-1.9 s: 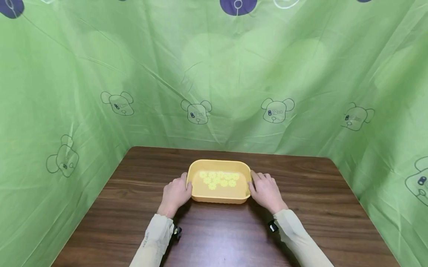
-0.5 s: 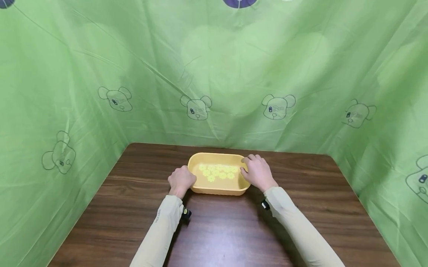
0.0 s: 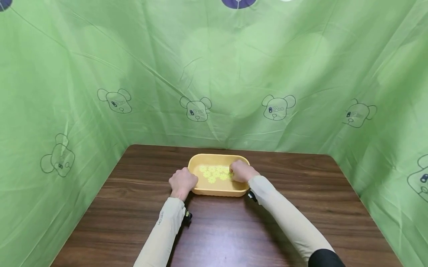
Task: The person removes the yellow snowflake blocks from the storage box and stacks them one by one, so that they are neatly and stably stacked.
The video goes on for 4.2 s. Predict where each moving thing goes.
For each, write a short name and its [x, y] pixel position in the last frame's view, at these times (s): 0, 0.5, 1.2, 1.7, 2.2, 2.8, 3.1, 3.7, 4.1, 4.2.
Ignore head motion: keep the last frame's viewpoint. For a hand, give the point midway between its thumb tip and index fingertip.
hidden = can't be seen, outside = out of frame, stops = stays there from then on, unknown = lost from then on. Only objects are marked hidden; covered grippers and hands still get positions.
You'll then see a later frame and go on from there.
yellow snowflake block: [231, 177] [232, 176] [230, 175] [256, 166] [263, 178] stops
right hand: [232, 178] [234, 177] [232, 174] [254, 165] [264, 177] [263, 181] [262, 181] [260, 178] [233, 157] [228, 157]

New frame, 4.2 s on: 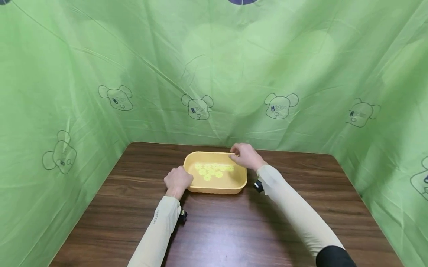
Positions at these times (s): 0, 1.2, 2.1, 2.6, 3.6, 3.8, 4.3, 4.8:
yellow snowflake block: [219, 174] [218, 175] [223, 173] [255, 164] [264, 178] stops
right hand: [230, 156] [218, 178] [222, 171] [255, 162] [266, 176] stops

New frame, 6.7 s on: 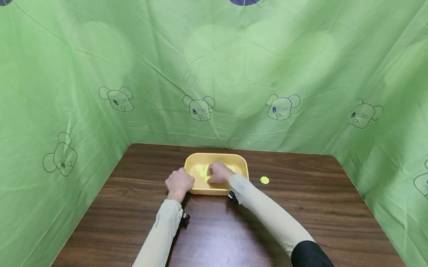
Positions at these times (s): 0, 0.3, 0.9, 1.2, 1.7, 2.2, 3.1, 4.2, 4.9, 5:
yellow snowflake block: [207, 179] [207, 179] [208, 178] [209, 178] [229, 159] [265, 160] [265, 179] stops
right hand: [207, 181] [207, 181] [209, 181] [209, 181] [228, 161] [265, 159] [268, 178] [267, 179] [254, 161] [247, 157]

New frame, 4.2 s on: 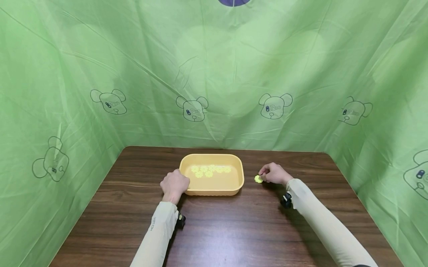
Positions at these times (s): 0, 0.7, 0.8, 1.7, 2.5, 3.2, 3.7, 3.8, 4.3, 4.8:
yellow snowflake block: [209, 174] [209, 174] [209, 174] [209, 174] [209, 174] [209, 174] [210, 175] [210, 174] [223, 159] [256, 153]
right hand: [262, 178] [248, 161] [242, 157] [206, 171] [208, 176] [209, 177] [211, 174] [212, 173] [222, 159] [256, 153]

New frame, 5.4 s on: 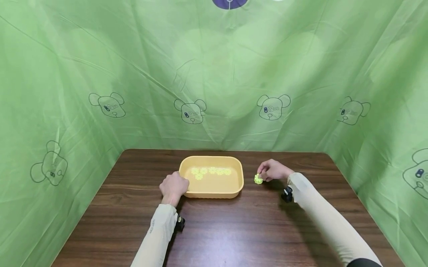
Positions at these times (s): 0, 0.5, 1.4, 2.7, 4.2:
right hand: [260, 178] [260, 179] [260, 179] [253, 169] [210, 177]

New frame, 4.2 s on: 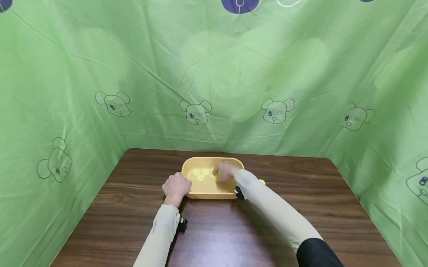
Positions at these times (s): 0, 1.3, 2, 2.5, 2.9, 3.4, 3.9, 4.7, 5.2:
yellow snowflake block: [215, 172] [219, 179] [230, 168] [259, 166] [264, 178] [262, 182] stops
right hand: [213, 178] [218, 183] [228, 171] [258, 164] [264, 177] [263, 180] [263, 182] [262, 182] [246, 162]

